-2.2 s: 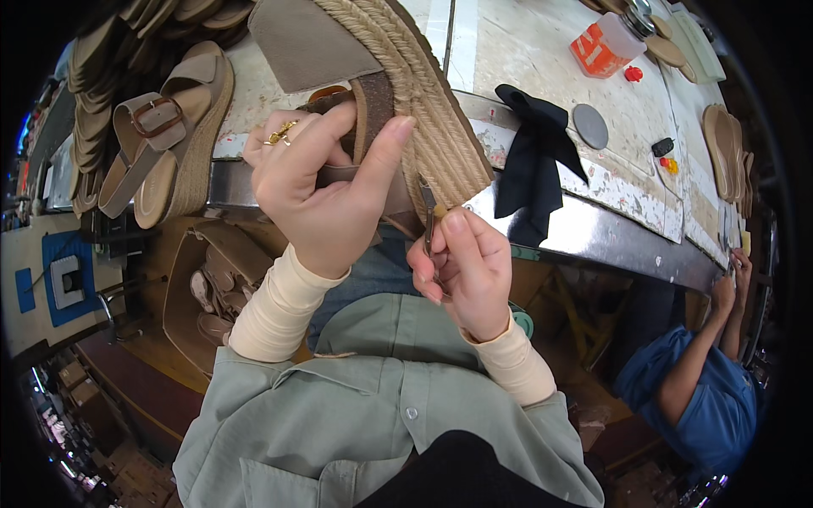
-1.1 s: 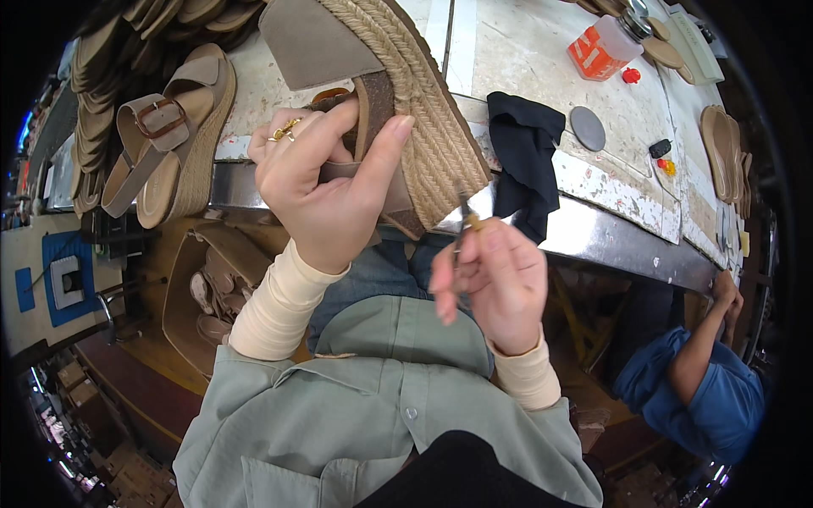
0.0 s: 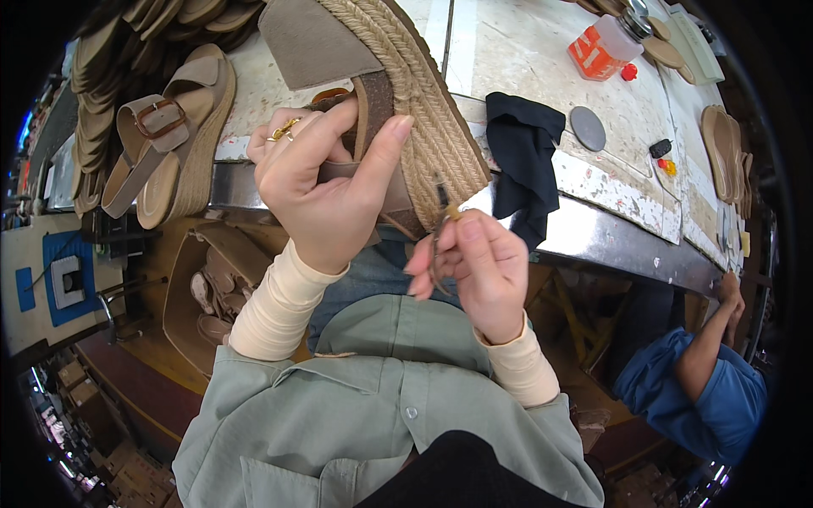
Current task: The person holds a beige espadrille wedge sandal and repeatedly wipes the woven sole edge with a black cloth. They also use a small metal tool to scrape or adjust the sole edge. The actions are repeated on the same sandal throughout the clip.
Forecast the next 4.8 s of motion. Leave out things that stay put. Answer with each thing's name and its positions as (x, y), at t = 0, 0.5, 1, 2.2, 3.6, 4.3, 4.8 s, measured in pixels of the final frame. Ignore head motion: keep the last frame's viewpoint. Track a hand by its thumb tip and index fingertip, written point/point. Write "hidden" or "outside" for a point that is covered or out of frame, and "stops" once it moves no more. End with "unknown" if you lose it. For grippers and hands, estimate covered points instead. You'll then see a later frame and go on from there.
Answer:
beige espadrille wedge sandal: (387, 95) (391, 94) (393, 95) (395, 96) (409, 89) stops
small metal nippers: (442, 226) (426, 227) (429, 226) (432, 227) (401, 283) (638, 177) (635, 174)
left hand: (401, 127)/(370, 110) (404, 128)/(371, 114) (405, 129)/(375, 113) (408, 131)/(374, 118) (366, 287)/(362, 267) (223, 202)/(209, 223) (263, 140)/(266, 133)
right hand: (469, 223)/(435, 245) (454, 222)/(419, 241) (455, 214)/(427, 245) (471, 214)/(441, 247) (410, 311)/(391, 286) (634, 181)/(628, 185) (570, 145)/(582, 124)

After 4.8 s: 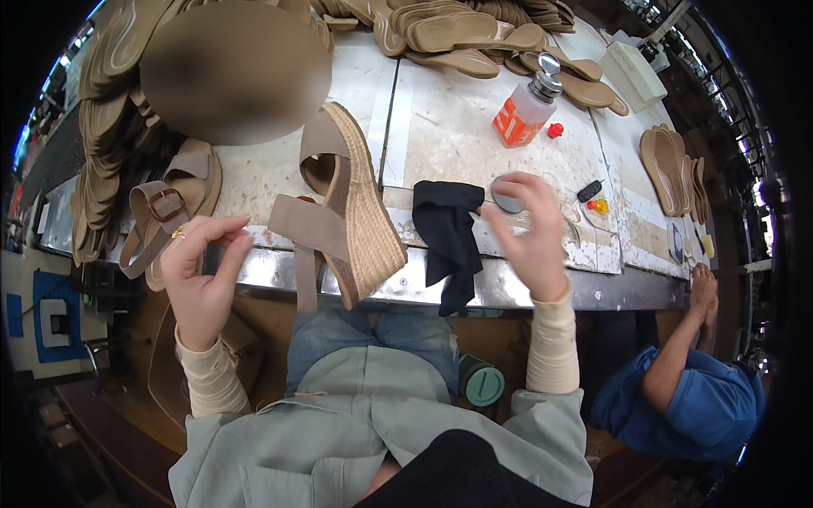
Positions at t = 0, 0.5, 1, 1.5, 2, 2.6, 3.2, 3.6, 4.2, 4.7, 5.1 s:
beige espadrille wedge sandal: (346, 203) (346, 203) (346, 203) (345, 196) (334, 232) (336, 243) (344, 232) (341, 230) (344, 222) stops
black cloth: (448, 235) (459, 234) (570, 207) (568, 141) (566, 140) (560, 140) (434, 289) (402, 287) (408, 290) stops
left hand: (246, 233)/(248, 228) (458, 295)/(438, 222) (433, 255)/(436, 230) (342, 206)/(318, 215) (333, 256)/(307, 267) (335, 276)/(309, 275) (349, 293)/(317, 270) (354, 301)/(324, 267) (355, 302)/(336, 257) stops
right hand: (489, 212)/(499, 193) (491, 223)/(485, 208) (588, 131)/(575, 122) (561, 76)/(562, 90) (563, 69)/(562, 84) (559, 71)/(557, 80) (408, 253)/(410, 245) (377, 268)/(387, 269) stops

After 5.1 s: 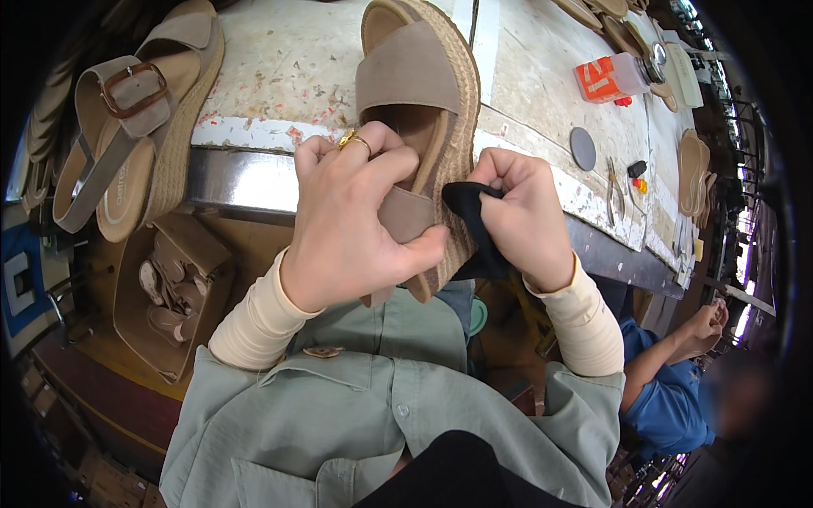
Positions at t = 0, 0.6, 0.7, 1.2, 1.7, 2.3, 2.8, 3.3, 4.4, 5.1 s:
right hand: (456, 200)/(467, 206) (453, 196)/(465, 202) (452, 198)/(464, 204) (451, 200)/(461, 204) (449, 202)/(458, 203) (455, 193)/(462, 193) (454, 213)/(462, 211) stops

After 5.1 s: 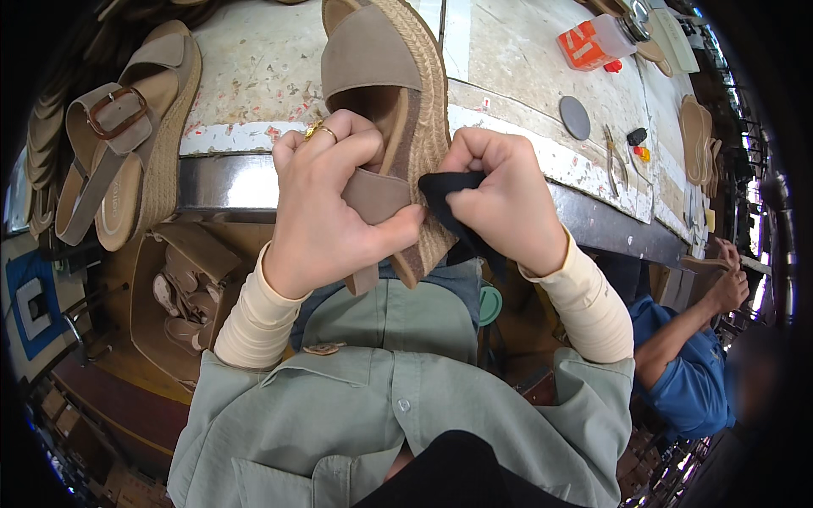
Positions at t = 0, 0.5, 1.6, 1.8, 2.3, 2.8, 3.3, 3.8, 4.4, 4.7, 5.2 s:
beige espadrille wedge sandal: (395, 115) (396, 113) (398, 113) (399, 112) (398, 112) (394, 113) (376, 138) (389, 139) (385, 135) (391, 134) (389, 123)
black cloth: (450, 213) (459, 217) (469, 219) (467, 218) (463, 215) (463, 216) (592, 177) (645, 112) (631, 95) (676, 110) (453, 210)
right hand: (435, 196)/(444, 191) (437, 187)/(443, 186) (438, 180)/(446, 180) (436, 180)/(444, 180) (437, 174)/(448, 177) (432, 174)/(445, 176) (585, 109)/(569, 117) (663, 49)/(656, 52) (640, 29)/(633, 39) (701, 58)/(682, 52) (439, 187)/(457, 190)

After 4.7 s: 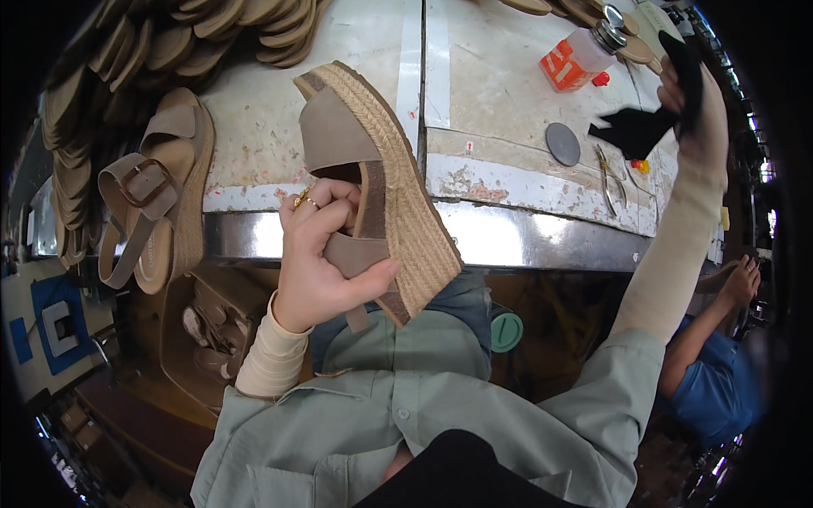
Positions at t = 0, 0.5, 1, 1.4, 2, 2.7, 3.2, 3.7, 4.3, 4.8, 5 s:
beige espadrille wedge sandal: (379, 188) (375, 179) (383, 177) (385, 175) stops
black cloth: (658, 112) (437, 251) (443, 245) (438, 246) (442, 246) (442, 241) stops
left hand: (388, 274)/(343, 241) (394, 270)/(357, 236) (400, 270)/(368, 230) (401, 269)/(370, 228) (402, 266)/(370, 228) (404, 265)/(370, 227) (400, 266)/(368, 229) (401, 265)/(366, 228) (402, 263)/(368, 225) (397, 265)/(372, 214) (399, 264)/(372, 212)
right hand: (675, 46)/(655, 45) (423, 233)/(440, 233) (425, 232)/(442, 231) (424, 231)/(441, 230) (427, 231)/(441, 227) (425, 221)/(441, 221) (426, 221)/(438, 220) (426, 219)/(438, 218) (425, 215)/(438, 215) stops

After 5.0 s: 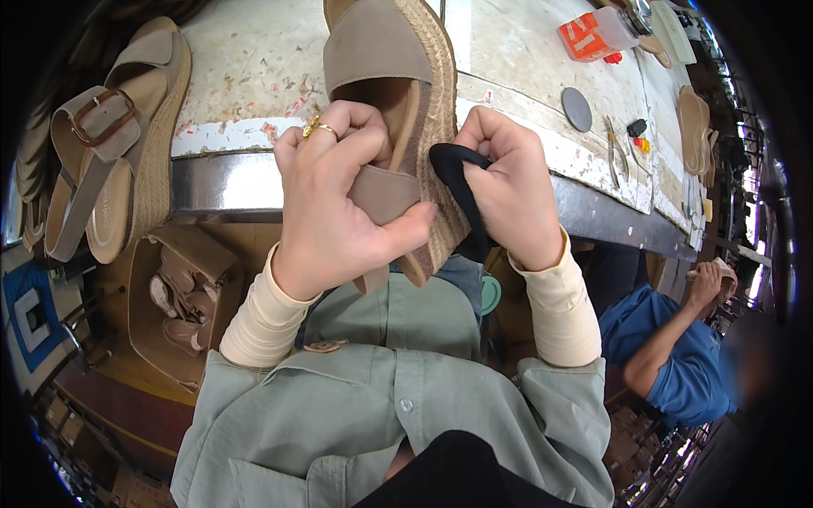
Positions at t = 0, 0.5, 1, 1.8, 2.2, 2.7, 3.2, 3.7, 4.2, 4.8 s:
beige espadrille wedge sandal: (400, 108) (401, 110) (401, 109) (397, 108) (395, 108) (394, 108) (396, 112) (392, 128) (390, 130) (407, 117)
black cloth: (462, 188) (458, 194) (464, 194) (470, 195) (478, 202) (474, 202) (466, 207) (639, 140) (514, 48) (514, 48)
left hand: (410, 217)/(384, 153) (413, 218)/(377, 174) (411, 215)/(375, 170) (410, 216)/(373, 172) (410, 216)/(371, 172) (410, 215)/(370, 172) (408, 219)/(369, 176) (411, 202)/(350, 179) (364, 59)/(282, 8) (424, 66)/outside
right hand: (443, 158)/(460, 163) (443, 175)/(459, 175) (442, 167)/(459, 169) (441, 162)/(458, 169) (440, 164)/(455, 170) (440, 167)/(453, 169) (452, 183)/(458, 184) (654, 90)/(623, 58) (517, 102)/(520, 82) (618, 164)/(612, 168)

